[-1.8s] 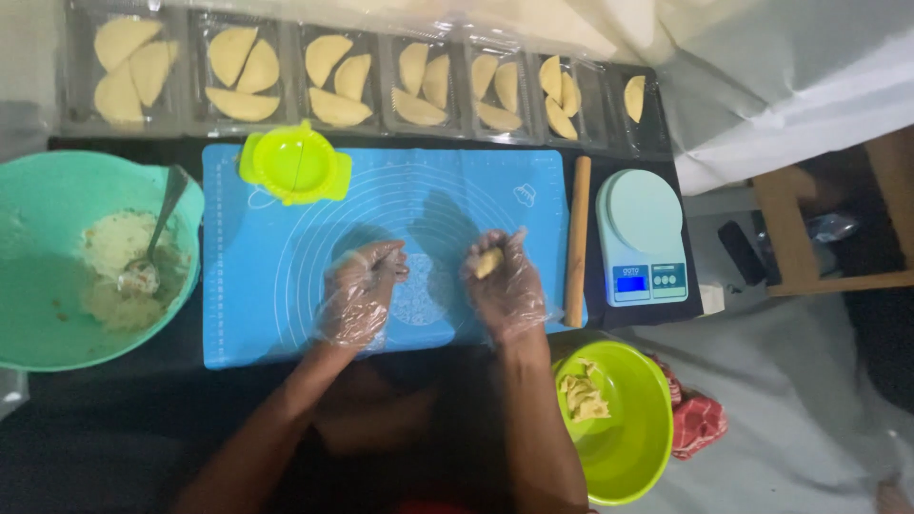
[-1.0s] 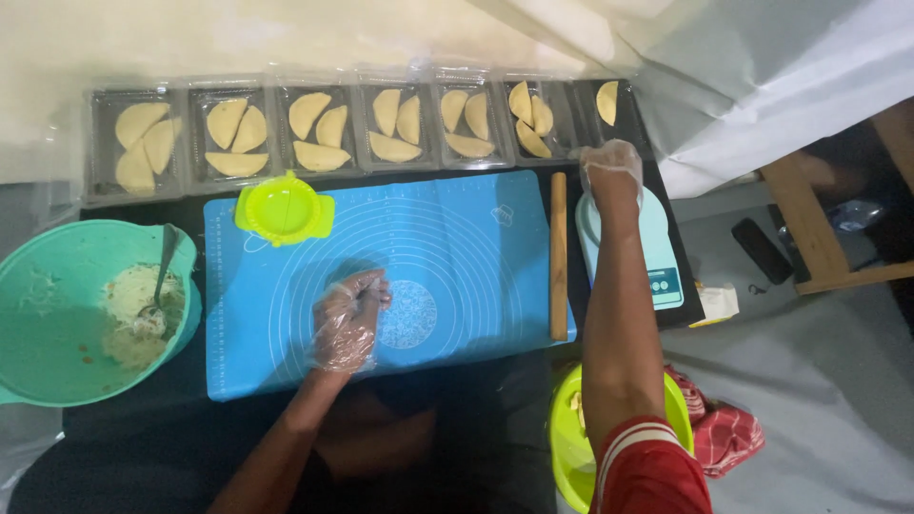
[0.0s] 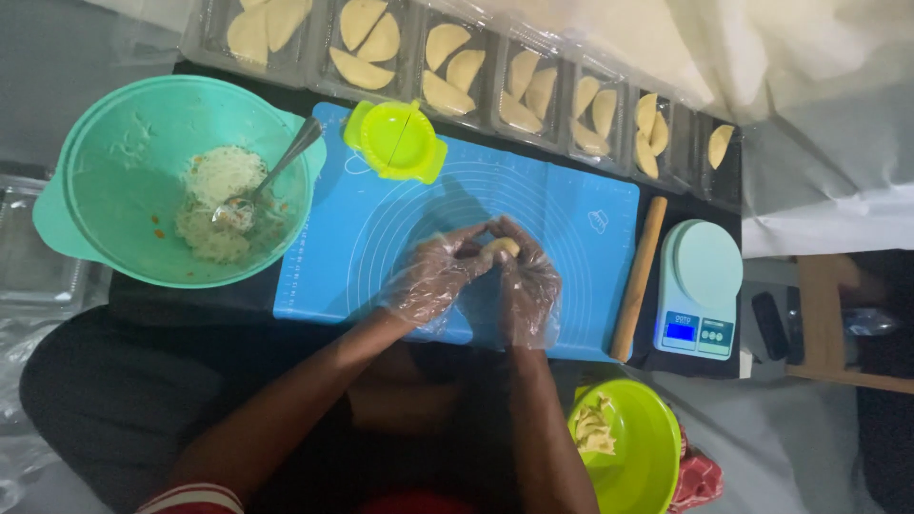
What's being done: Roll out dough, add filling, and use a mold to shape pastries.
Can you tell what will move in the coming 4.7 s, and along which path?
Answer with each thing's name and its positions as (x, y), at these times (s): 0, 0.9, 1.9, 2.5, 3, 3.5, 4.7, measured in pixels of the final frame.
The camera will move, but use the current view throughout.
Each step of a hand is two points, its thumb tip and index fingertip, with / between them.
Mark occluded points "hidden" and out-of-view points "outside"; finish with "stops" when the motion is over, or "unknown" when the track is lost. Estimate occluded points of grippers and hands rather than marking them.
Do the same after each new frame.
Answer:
small piece of yellow dough: (503, 248) (486, 250) (487, 250) (482, 262) (487, 263) (486, 257) (478, 252)
left hand: (501, 250)/(490, 229) (492, 249)/(492, 246) (483, 248)/(480, 239) (469, 239)/(477, 241) (484, 249)/(484, 248) (481, 248)/(482, 238) (472, 244)/(471, 240)
right hand: (489, 247)/(501, 224) (486, 253)/(485, 242) (484, 259)/(488, 237) (487, 255)/(479, 258) (485, 267)/(493, 261) (466, 267)/(476, 261) (471, 251)/(481, 252)

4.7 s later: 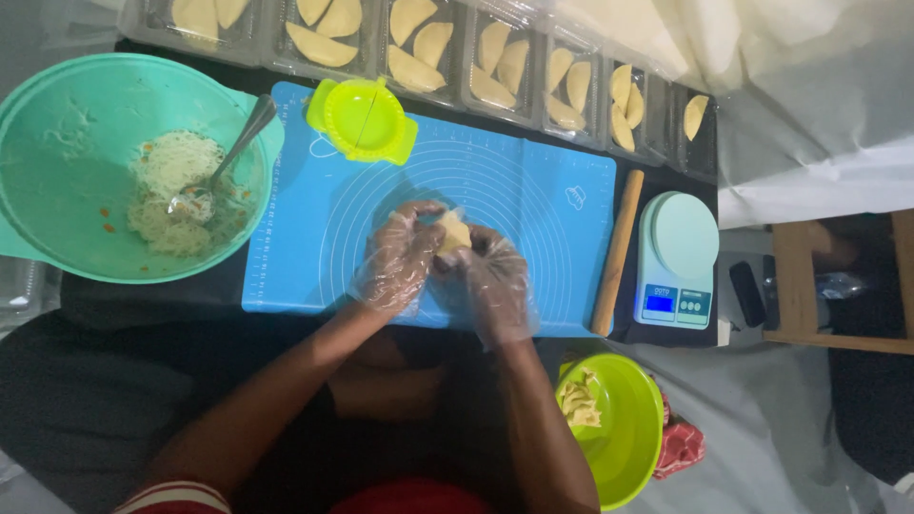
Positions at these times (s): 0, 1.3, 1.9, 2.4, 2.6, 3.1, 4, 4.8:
small piece of yellow dough: (453, 233) (462, 237) (464, 242) (499, 211) (498, 199) (489, 208) (494, 215) (515, 230)
left hand: (445, 224)/(444, 220) (453, 227)/(450, 229) (459, 223)/(457, 232) (490, 199)/(485, 199) (491, 200)/(486, 190) (477, 204)/(476, 203) (476, 200)/(468, 196) (497, 241)/(501, 216)
right hand: (446, 232)/(457, 233) (470, 254)/(467, 231) (465, 231)/(455, 235) (506, 193)/(496, 199) (498, 203)/(496, 192) (510, 198)/(484, 196) (500, 211)/(488, 210) (544, 217)/(521, 234)

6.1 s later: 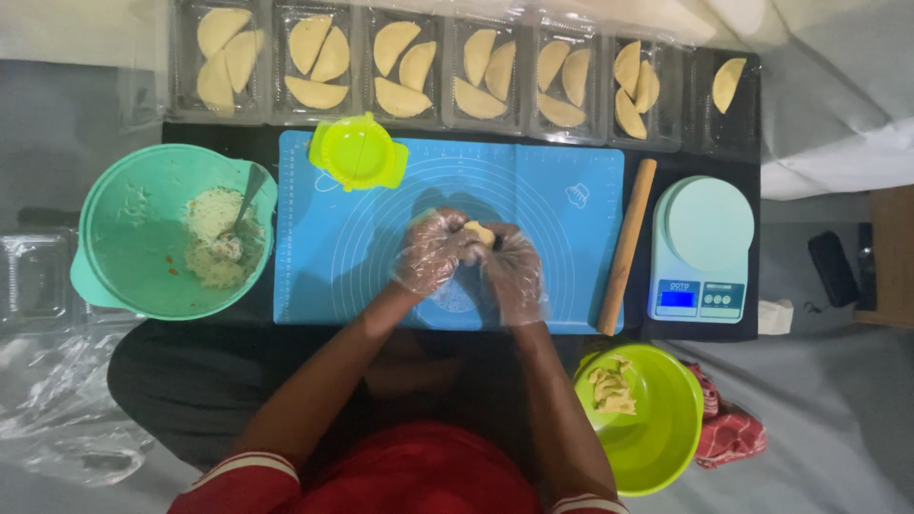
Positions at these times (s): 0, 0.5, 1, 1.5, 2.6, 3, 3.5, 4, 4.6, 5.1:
wooden rolling pin: (627, 247) (627, 247) (627, 247) (627, 247) (524, 257) (523, 238) (518, 234) (507, 230) (500, 230) (501, 238)
left hand: (486, 236)/(478, 227) (455, 210)/(449, 195) (468, 223)/(467, 212) (472, 218)/(466, 214) (483, 202)/(494, 159) (497, 223)/(489, 161) (458, 199)/(477, 157) (466, 198)/(475, 154) (463, 193)/(481, 149) (487, 227)/(475, 157)
right hand: (465, 246)/(474, 228) (479, 228)/(476, 230) (485, 222)/(481, 225) (489, 233)/(489, 230) (512, 268)/(512, 241) (504, 225)/(503, 207) (523, 242)/(533, 227) (489, 206)/(503, 190) (480, 220)/(500, 159) (510, 218)/(511, 170)

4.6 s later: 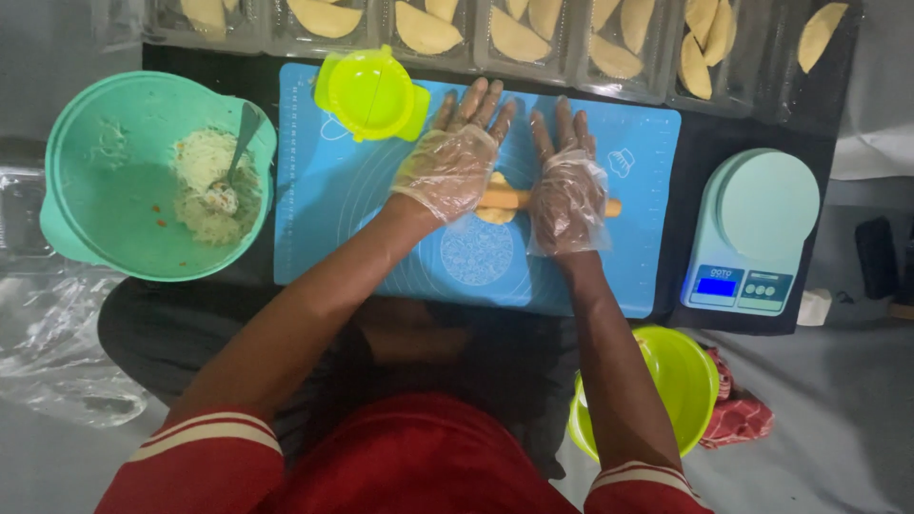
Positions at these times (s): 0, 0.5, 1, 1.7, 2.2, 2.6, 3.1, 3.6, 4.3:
wooden rolling pin: (526, 200) (526, 208) (522, 220) (521, 233) (519, 239) (515, 245) (511, 255) (513, 250) (519, 215)
left hand: (486, 155)/(513, 103) (511, 195)/(505, 112) (479, 184)/(480, 132) (475, 203)/(473, 152) (470, 215)/(471, 162) (470, 224)/(468, 170) (467, 237)/(470, 187) (471, 222)/(468, 169) (473, 154)/(482, 89)
right hand: (503, 186)/(533, 115) (537, 185)/(544, 130) (525, 203)/(545, 152) (517, 228)/(536, 182) (515, 243)/(535, 192) (514, 248)/(529, 199) (512, 260)/(522, 218) (519, 229)/(543, 179) (545, 163)/(576, 105)

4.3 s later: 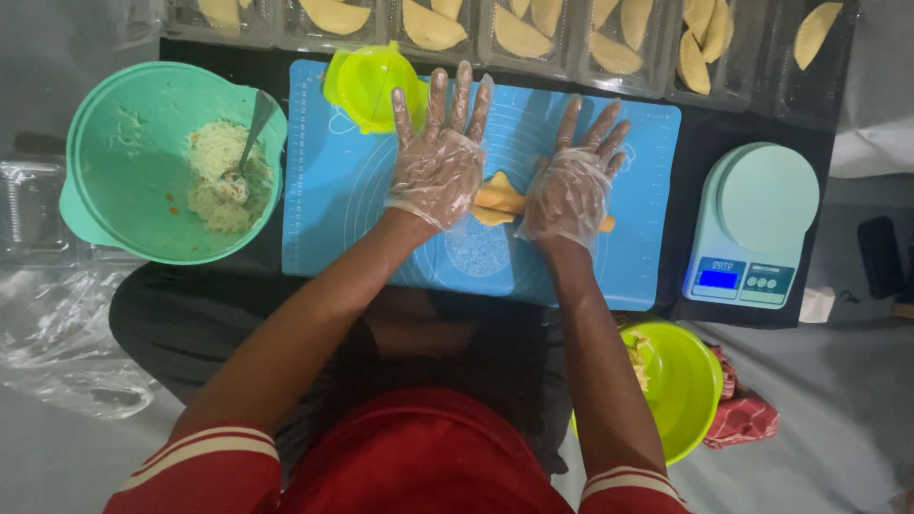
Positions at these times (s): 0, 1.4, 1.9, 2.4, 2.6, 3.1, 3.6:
wooden rolling pin: (523, 207) (528, 176) (529, 167) (532, 159) stops
left hand: (477, 145)/(486, 81) (485, 91)/(485, 15) (465, 71)/(483, 2) (448, 68)/outside (448, 61)/outside (455, 46)/outside (453, 69)/outside
right hand: (547, 157)/(578, 99) (554, 108)/(606, 50) (563, 87)/(621, 31) (568, 72)/(631, 20) (577, 64)/(644, 20) (592, 61)/(657, 18) (625, 100)/(615, 78)

